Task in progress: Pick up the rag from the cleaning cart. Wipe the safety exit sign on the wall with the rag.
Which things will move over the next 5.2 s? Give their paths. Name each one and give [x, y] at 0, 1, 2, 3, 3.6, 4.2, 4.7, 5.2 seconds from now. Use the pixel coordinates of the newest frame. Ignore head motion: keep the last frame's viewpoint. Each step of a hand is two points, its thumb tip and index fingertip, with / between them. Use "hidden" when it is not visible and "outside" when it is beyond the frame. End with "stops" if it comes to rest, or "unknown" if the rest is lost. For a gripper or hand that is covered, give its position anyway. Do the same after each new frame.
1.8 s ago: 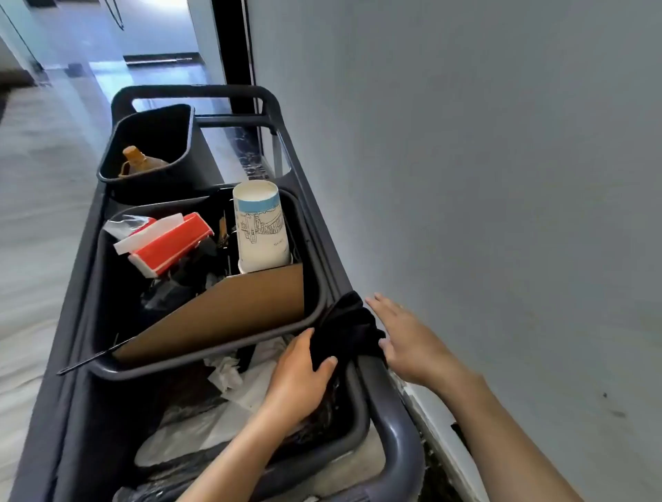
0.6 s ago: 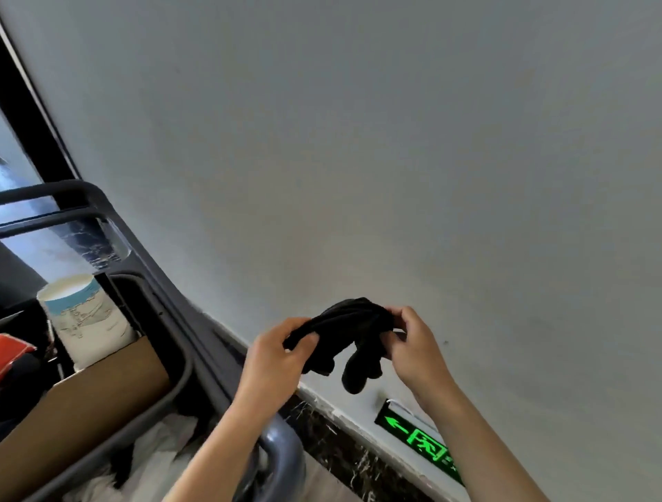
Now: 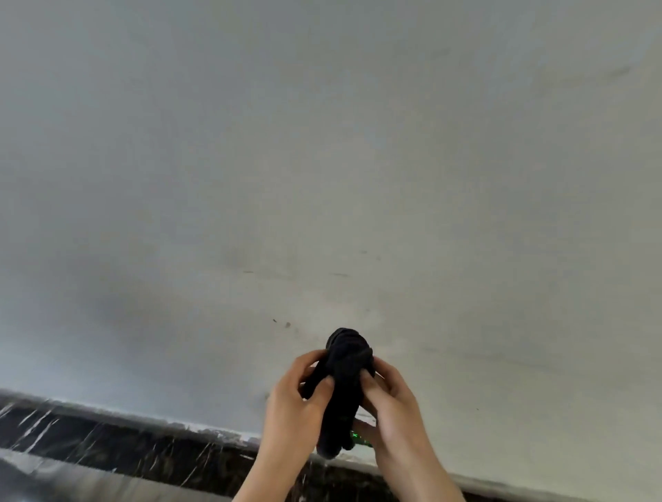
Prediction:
black rag: [342, 383] [335, 434] [328, 434] [325, 432] [294, 404] [303, 399] [334, 405] [360, 411]
left hand: [327, 379]/[334, 357] [330, 441]/[331, 424] [315, 435]/[318, 432] [307, 378]/[316, 367] [306, 371]/[316, 363] stops
right hand: [359, 375]/[355, 361] [339, 443]/[342, 422] [325, 441]/[331, 425] [326, 439]/[338, 424] [300, 417]/[292, 405] [291, 427]/[294, 407] [333, 426]/[328, 410] [363, 433]/[357, 415]

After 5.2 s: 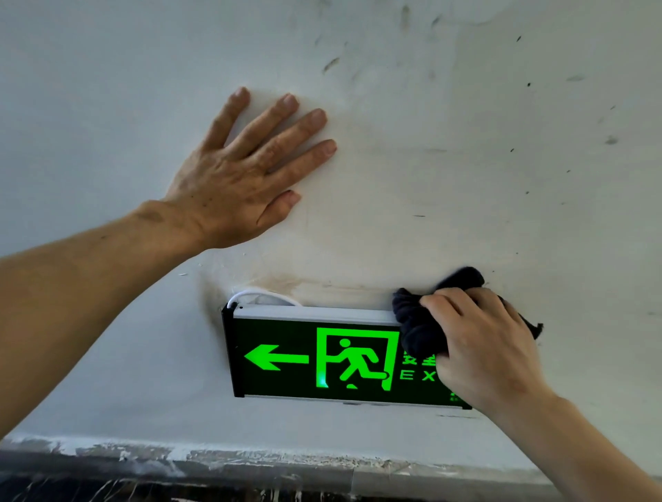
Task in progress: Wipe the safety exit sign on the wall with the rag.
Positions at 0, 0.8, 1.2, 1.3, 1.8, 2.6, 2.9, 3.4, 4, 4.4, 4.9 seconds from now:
black rag: [440, 302] [452, 406] [553, 368] [555, 350] [508, 334] [494, 392] [488, 402] [462, 454] [415, 435] [355, 433] [309, 433]
left hand: [296, 181]/[327, 129] [296, 181]/[327, 129] [297, 182]/[327, 129] [297, 182]/[327, 128] [297, 180]/[327, 128] [313, 199]/[332, 128] [315, 202]/[334, 131] [316, 207]/[335, 134] [321, 211]/[335, 130] stops
right hand: [457, 355]/[434, 312] [474, 433]/[449, 403] [527, 379]/[568, 335] [530, 347]/[588, 308] [492, 339]/[518, 307] [479, 393]/[486, 371] [472, 404]/[482, 381] [456, 440]/[469, 416] [411, 420]/[399, 397] [359, 425]/[360, 398] [310, 429]/[314, 402]

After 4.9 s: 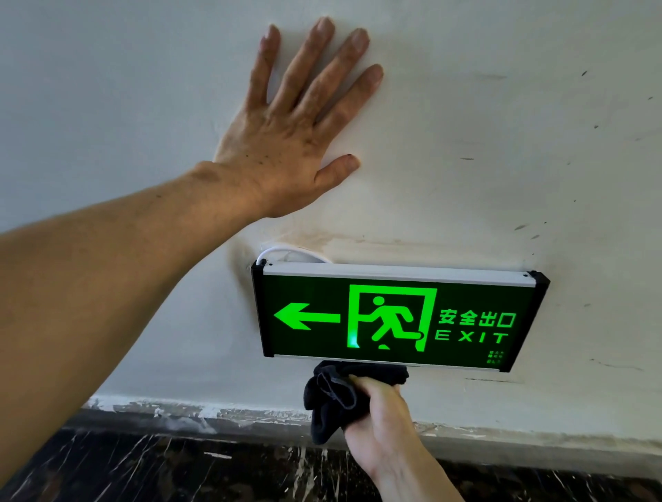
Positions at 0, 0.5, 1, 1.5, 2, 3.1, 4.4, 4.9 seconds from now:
black rag: [339, 392] [280, 392] [240, 402] [369, 388] [559, 328] [340, 301] [318, 340] [435, 355]
left hand: [357, 152]/[373, 54] [356, 151]/[369, 57] [357, 149]/[367, 60] [356, 146]/[374, 54] [354, 145]/[373, 56] stops
right hand: [341, 388]/[343, 363] [281, 388]/[285, 365] [233, 410]/[244, 370] [344, 398]/[369, 356] [534, 334]/[579, 313] [331, 305]/[341, 281] [316, 354]/[323, 323] [428, 351]/[454, 337]

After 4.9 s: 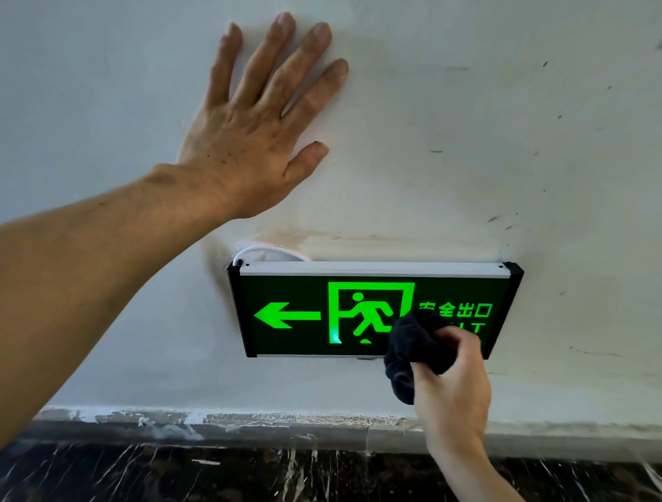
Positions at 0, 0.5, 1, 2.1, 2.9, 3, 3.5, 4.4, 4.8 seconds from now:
black rag: [416, 349] [466, 355] [477, 335] [455, 267] [354, 293] [329, 287] [180, 242] [225, 319] [236, 353]
left hand: [322, 137]/[336, 50] [324, 142]/[335, 51] [326, 148]/[335, 50] [398, 205]/[418, 188] [341, 250]/[360, 253] [321, 245]/[342, 247] [180, 236]/[178, 237] [223, 324]/[227, 310] [229, 357]/[237, 335]
right hand: [409, 345]/[433, 331] [463, 337]/[493, 337] [471, 315]/[502, 311] [459, 280]/[449, 245] [384, 202]/[390, 167] [384, 189]/[388, 136] [393, 143]/[391, 65] stops

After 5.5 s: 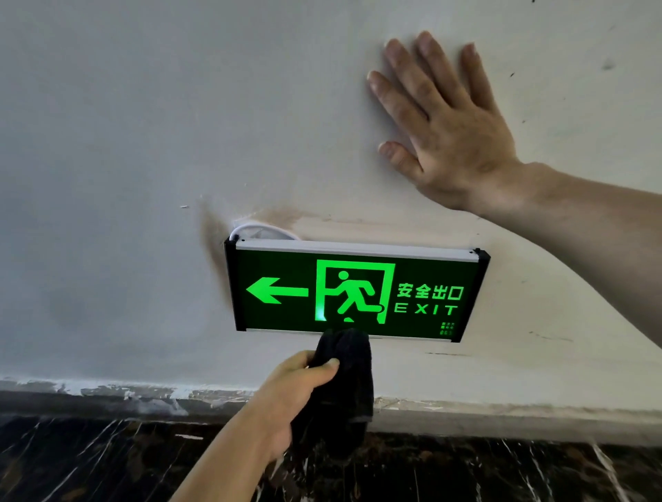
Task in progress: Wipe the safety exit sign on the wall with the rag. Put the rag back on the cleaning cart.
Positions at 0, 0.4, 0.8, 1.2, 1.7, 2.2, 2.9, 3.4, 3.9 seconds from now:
black rag: [339, 393] [371, 343] [388, 369] [382, 369] [444, 190] hidden hidden hidden hidden
left hand: [340, 366]/[343, 366] [376, 351]/[381, 308] [381, 384]/[388, 340] [365, 361]/[373, 353] [437, 168]/[412, 194] unknown
right hand: [386, 140]/[381, 70] [423, 196]/[427, 165] [412, 331]/[398, 303] [419, 337]/[414, 320] [516, 168]/[506, 163] unknown

